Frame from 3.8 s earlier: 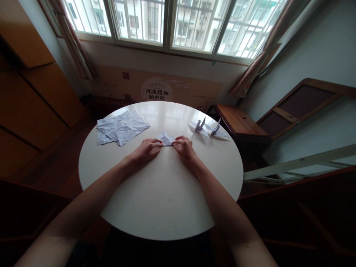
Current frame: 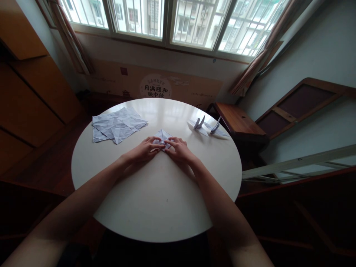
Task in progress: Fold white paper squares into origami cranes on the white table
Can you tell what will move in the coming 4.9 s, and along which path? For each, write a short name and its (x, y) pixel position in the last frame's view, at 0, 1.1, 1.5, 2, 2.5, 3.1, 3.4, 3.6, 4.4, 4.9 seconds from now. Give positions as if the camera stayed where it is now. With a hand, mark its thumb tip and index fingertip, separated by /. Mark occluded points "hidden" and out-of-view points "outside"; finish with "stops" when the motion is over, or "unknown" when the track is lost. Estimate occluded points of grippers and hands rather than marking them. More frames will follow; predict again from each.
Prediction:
left hand: (158, 150)/(166, 147) (157, 151)/(166, 145) (157, 150)/(165, 145) (157, 150)/(165, 145) (157, 151)/(165, 145) (157, 150)/(165, 145) (157, 150)/(165, 146) (158, 150)/(164, 147) (155, 142)/(155, 141) (159, 143)/(158, 142)

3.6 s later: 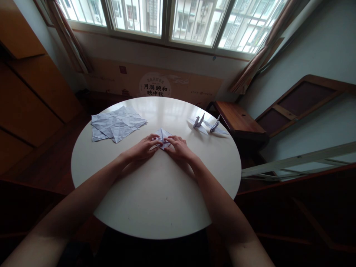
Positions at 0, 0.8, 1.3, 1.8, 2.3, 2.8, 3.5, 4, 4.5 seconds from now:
partly folded white paper: (162, 138) (163, 138) (162, 139) (160, 138) (163, 141) (163, 142) (161, 142) (160, 144) (161, 148)
left hand: (157, 148)/(163, 145) (155, 141)/(155, 140) (158, 142)/(158, 140) (155, 146)/(158, 144) (158, 148)/(162, 144) (158, 148)/(162, 144) (156, 146)/(156, 148) (151, 144)/(159, 140) (158, 141)/(161, 140)
right hand: (165, 148)/(163, 139) (167, 145)/(168, 141) (167, 144)/(167, 146) (163, 148)/(162, 145) (173, 144)/(166, 141) (170, 143)/(168, 145) (170, 144)/(167, 142) (166, 146)/(165, 140) (167, 143)/(169, 149)

